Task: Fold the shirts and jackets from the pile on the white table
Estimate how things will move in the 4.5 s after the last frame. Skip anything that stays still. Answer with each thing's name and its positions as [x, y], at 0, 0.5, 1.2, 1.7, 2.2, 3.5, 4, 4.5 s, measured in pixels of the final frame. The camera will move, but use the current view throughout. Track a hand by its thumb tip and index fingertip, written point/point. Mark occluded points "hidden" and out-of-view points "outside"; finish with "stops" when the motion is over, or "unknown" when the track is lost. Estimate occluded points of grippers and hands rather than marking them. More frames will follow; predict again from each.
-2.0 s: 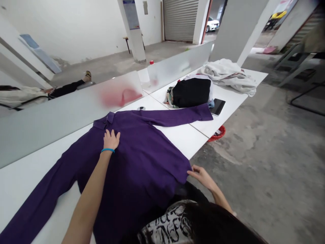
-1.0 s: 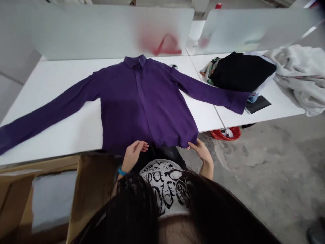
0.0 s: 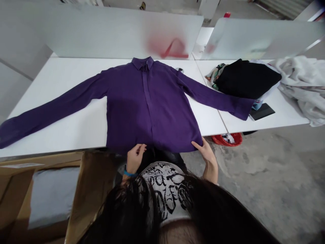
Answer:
purple long-sleeved shirt: [148, 105] [148, 105] [148, 105] [150, 110] [148, 108] [149, 109] [153, 114] [153, 115]
left hand: [145, 147]/[146, 147] [125, 149]/[111, 148] [115, 152]/[110, 152] [103, 126]/[102, 124] [127, 105]/[130, 102] [112, 63]/[109, 58] [40, 105]/[32, 106] outside
right hand: [193, 141]/[194, 136] [233, 119]/[234, 117] [238, 113]/[242, 113] [252, 111]/[259, 108] [169, 58]/[167, 51] unknown

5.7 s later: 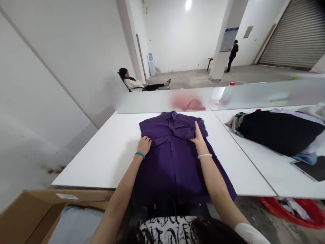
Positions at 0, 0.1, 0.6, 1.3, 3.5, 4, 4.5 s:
purple long-sleeved shirt: [173, 152] [173, 152] [173, 153] [172, 152] [174, 157] [173, 145] [172, 135]
left hand: [152, 141]/[152, 140] [154, 142]/[152, 141] [155, 139]/[152, 138] [146, 135]/[145, 132] [137, 198]/[136, 196] unknown
right hand: [191, 123]/[184, 126] [187, 127]/[187, 126] [165, 110]/[160, 104] [173, 103]/[174, 96] [231, 207]/[239, 221] unknown

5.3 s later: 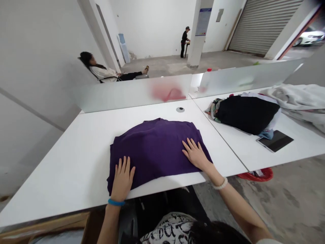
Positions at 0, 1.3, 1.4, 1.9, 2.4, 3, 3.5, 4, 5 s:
left hand: [136, 169]/[130, 157] [137, 140]/[133, 134] [134, 143]/[130, 138] [112, 189]/[109, 193] [110, 197]/[106, 200] [116, 186]/[113, 186] [161, 177]/[160, 163] [159, 178]/[160, 165] [165, 171]/[165, 158]
right hand: [183, 150]/[182, 141] [164, 127]/[165, 122] [166, 127]/[166, 122] [213, 160]/[214, 159] [207, 162]/[213, 167] [207, 158]/[210, 156] [171, 173]/[167, 165] [171, 176]/[169, 169] [213, 166]/[211, 164]

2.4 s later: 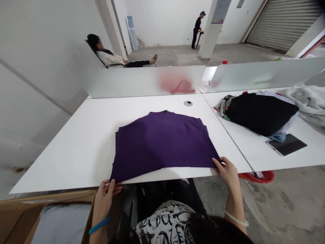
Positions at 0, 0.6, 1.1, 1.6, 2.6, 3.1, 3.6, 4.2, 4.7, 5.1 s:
purple long-sleeved shirt: [164, 142] [165, 143] [163, 144] [163, 144] [161, 145] [160, 145] [159, 146] [154, 146] [142, 149] [138, 151]
left hand: [115, 179]/[111, 181] [122, 170]/[119, 170] [164, 167]/[164, 154] [163, 167]/[164, 155] [169, 162]/[171, 149] [204, 158]/[205, 156] [188, 141]/[187, 134] [139, 135]/[142, 129] [115, 155]/[109, 150] [152, 137]/[153, 129]
right hand: [212, 158]/[216, 163] [213, 154]/[216, 152] [174, 164]/[171, 156] [175, 167]/[173, 160] [218, 162]/[216, 160] [215, 167]/[207, 162] [210, 149]/[205, 146] [194, 129]/[197, 123] [116, 195]/[111, 173] [146, 168]/[145, 155]

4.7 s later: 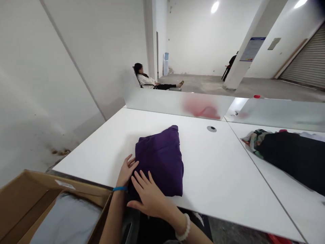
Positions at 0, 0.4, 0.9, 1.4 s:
left hand: [136, 161]/[132, 154] [173, 153]/[174, 146] [181, 148]/[181, 139] [154, 138]/[144, 131]
right hand: [131, 202]/[132, 177] [162, 185]/[164, 170] [162, 188]/[164, 173] [186, 177]/[187, 178]

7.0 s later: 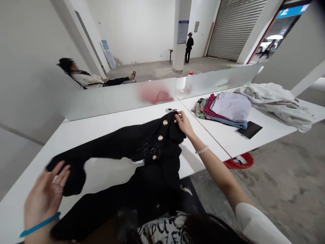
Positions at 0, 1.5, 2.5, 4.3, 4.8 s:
black jacket with gold buttons: [152, 159] [140, 146] [154, 152] [150, 146] [149, 152]
right hand: [176, 116]/[174, 114] [173, 149]/[166, 146] [121, 134]/[127, 132] [172, 135]/[169, 131] [190, 169]/[184, 163]

